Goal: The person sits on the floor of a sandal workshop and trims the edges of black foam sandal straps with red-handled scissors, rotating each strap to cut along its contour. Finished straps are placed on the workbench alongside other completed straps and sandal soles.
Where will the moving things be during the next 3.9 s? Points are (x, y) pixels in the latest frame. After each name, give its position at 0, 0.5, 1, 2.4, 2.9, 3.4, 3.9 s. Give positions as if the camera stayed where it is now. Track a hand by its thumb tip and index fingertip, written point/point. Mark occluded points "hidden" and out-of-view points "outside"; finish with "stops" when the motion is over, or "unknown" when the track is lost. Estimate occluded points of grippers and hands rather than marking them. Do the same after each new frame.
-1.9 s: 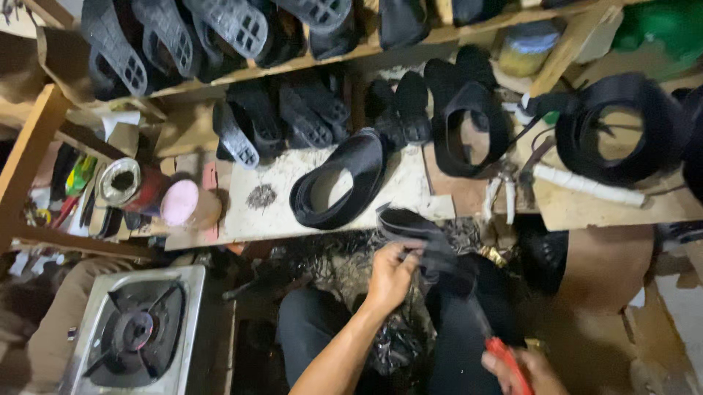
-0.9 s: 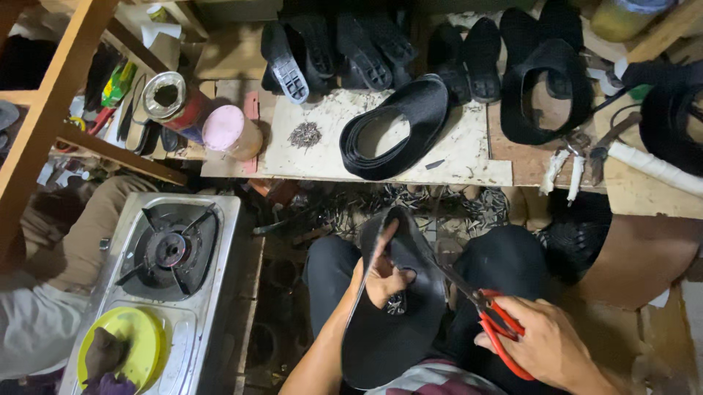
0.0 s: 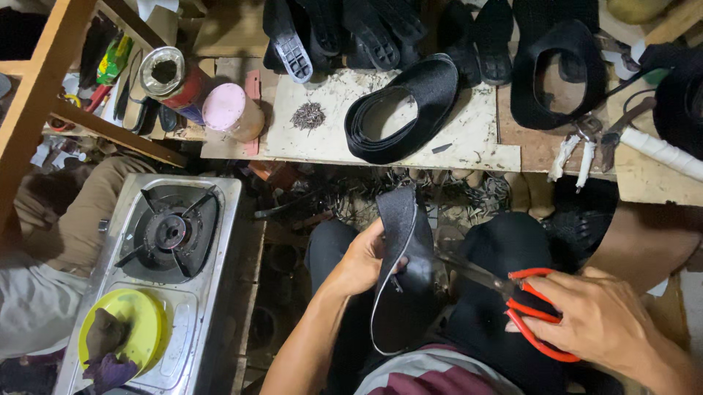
red-handled scissors: (507, 290) (504, 292) (503, 292) (463, 300) (463, 308) (459, 300) (454, 294)
black foam sandal strap: (402, 272) (397, 262) (365, 247) (410, 282) (410, 286) (389, 296) (392, 309)
left hand: (409, 264)/(410, 218) (404, 262)/(409, 209) (393, 265)/(394, 202) (408, 259)/(405, 231) (390, 243)/(394, 231) (389, 260)/(375, 225) (399, 274)/(386, 245)
right hand: (516, 327)/(523, 278) (519, 330)/(522, 287) (522, 324)/(526, 283) (462, 321)/(467, 306) (457, 331)/(467, 303) (459, 326)/(470, 293) (457, 321)/(463, 289)

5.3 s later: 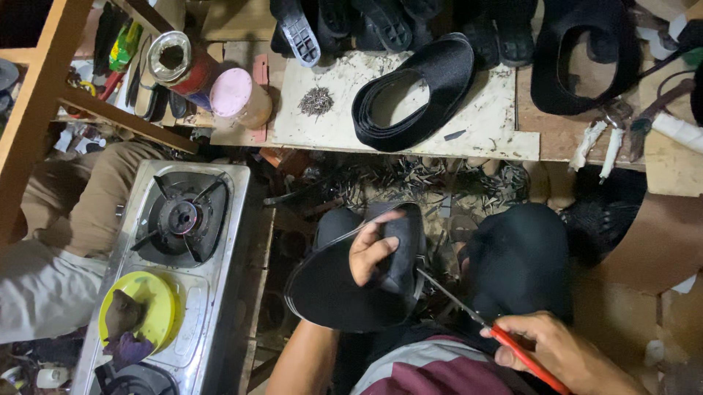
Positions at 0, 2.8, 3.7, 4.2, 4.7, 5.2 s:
red-handled scissors: (491, 329) hidden (507, 244) (517, 280) (527, 274) (497, 273)
black foam sandal strap: (583, 57) (541, 102) (427, 271) (421, 255) (395, 226) (440, 252)
left hand: (394, 244)/(402, 216) (512, 158)/(513, 153) (458, 262)/(441, 205) (434, 245)/(436, 205) (427, 248)/(424, 192) (447, 241)/(429, 194)

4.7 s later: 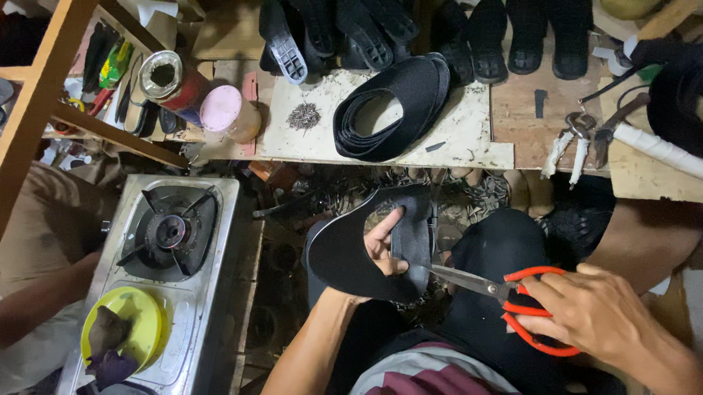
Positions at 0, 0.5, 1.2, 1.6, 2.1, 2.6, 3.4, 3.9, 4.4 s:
red-handled scissors: (502, 292) (472, 292) (463, 294) (462, 295) (479, 322) (462, 303) (462, 297) (472, 306) (482, 333)
black foam sandal strap: (371, 246) (415, 273) (409, 276) (406, 280) (421, 258) (404, 286) (399, 296) (398, 281) (400, 286)
left hand: (403, 267)/(401, 211) (421, 260)/(404, 213) (418, 270)/(414, 229) (417, 270)/(407, 228) (399, 248)/(396, 223) (398, 253)/(393, 235) (411, 274)/(403, 256) (399, 266)/(392, 233) (392, 258)/(408, 242)
right hand: (523, 326)/(527, 283) (465, 329)/(480, 293) (458, 320)/(467, 296) (463, 316)/(467, 309) (457, 326)/(471, 301) (463, 330)/(467, 295) (458, 324)/(467, 302) (468, 334)/(474, 317) (487, 361)/(483, 348)

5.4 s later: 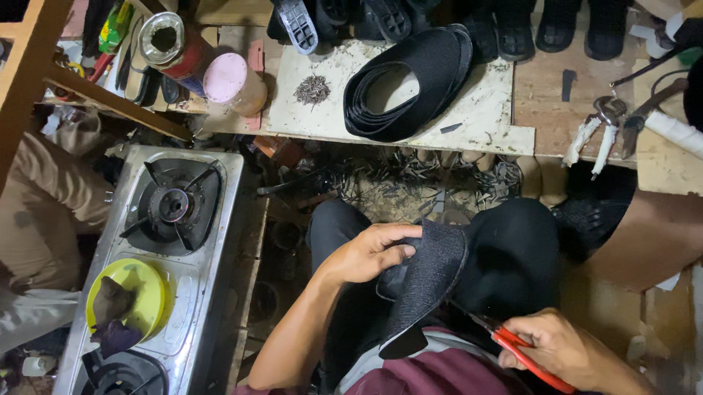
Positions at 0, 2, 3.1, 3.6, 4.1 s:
red-handled scissors: (495, 330) (477, 319) (520, 339) stops
black foam sandal strap: (423, 283) (415, 85) hidden hidden hidden
stack of nested black straps: (408, 86) (408, 90) (534, 295) (565, 363) (570, 317)
left hand: (410, 253)/(427, 234) (366, 150)/(355, 126) (508, 382)/(534, 357) (468, 372)/(486, 350) (472, 342)/(489, 321)
right hand: (501, 352)/(500, 351) (484, 344)/(484, 331) (484, 385)/(526, 325) (548, 369)/(573, 359) (545, 325)/(565, 305)

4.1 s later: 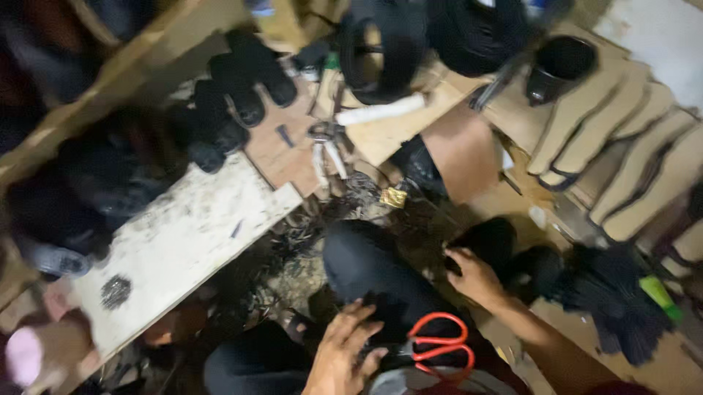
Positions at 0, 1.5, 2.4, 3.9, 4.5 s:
red-handled scissors: (415, 349) (415, 349) (415, 349) (426, 306) (425, 240)
stack of nested black straps: (381, 49) (273, 96) (285, 110) (297, 109) (297, 109)
black foam sandal strap: hidden hidden hidden (252, 113) (278, 171)
left hand: (381, 355)/(378, 326) (91, 388)/(53, 375) outside (281, 193)/(268, 169) (296, 225)/(299, 219)
right hand: (441, 272)/(442, 244) (282, 162)/(268, 138) (278, 165)/(266, 144) (448, 313)/(436, 294) (428, 264)/(435, 249)

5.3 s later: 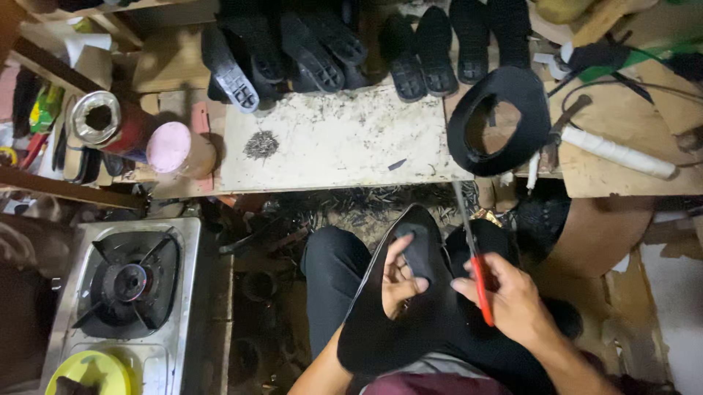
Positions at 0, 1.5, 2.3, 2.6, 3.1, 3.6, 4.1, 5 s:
red-handled scissors: (476, 259) (493, 300) (484, 298) (482, 320) (448, 308) (449, 307) (446, 305) (452, 316)
black foam sandal strap: (398, 294) (430, 259) (381, 291) (422, 280) (400, 276) (402, 283) (397, 302) (385, 295)
left hand: (421, 288)/(411, 240) (392, 272)/(386, 213) (388, 261)/(385, 225) (392, 259)/(377, 224) (394, 270)/(377, 236) (399, 271)/(383, 236) (389, 265)/(384, 236) (380, 268)/(368, 237)
right hand: (456, 287)/(468, 271) (516, 335)/(524, 290) (509, 337)/(505, 303) (471, 333)/(474, 296) (445, 331)/(452, 297) (443, 329)/(451, 311) (442, 327)/(451, 307) (445, 339)/(455, 307)

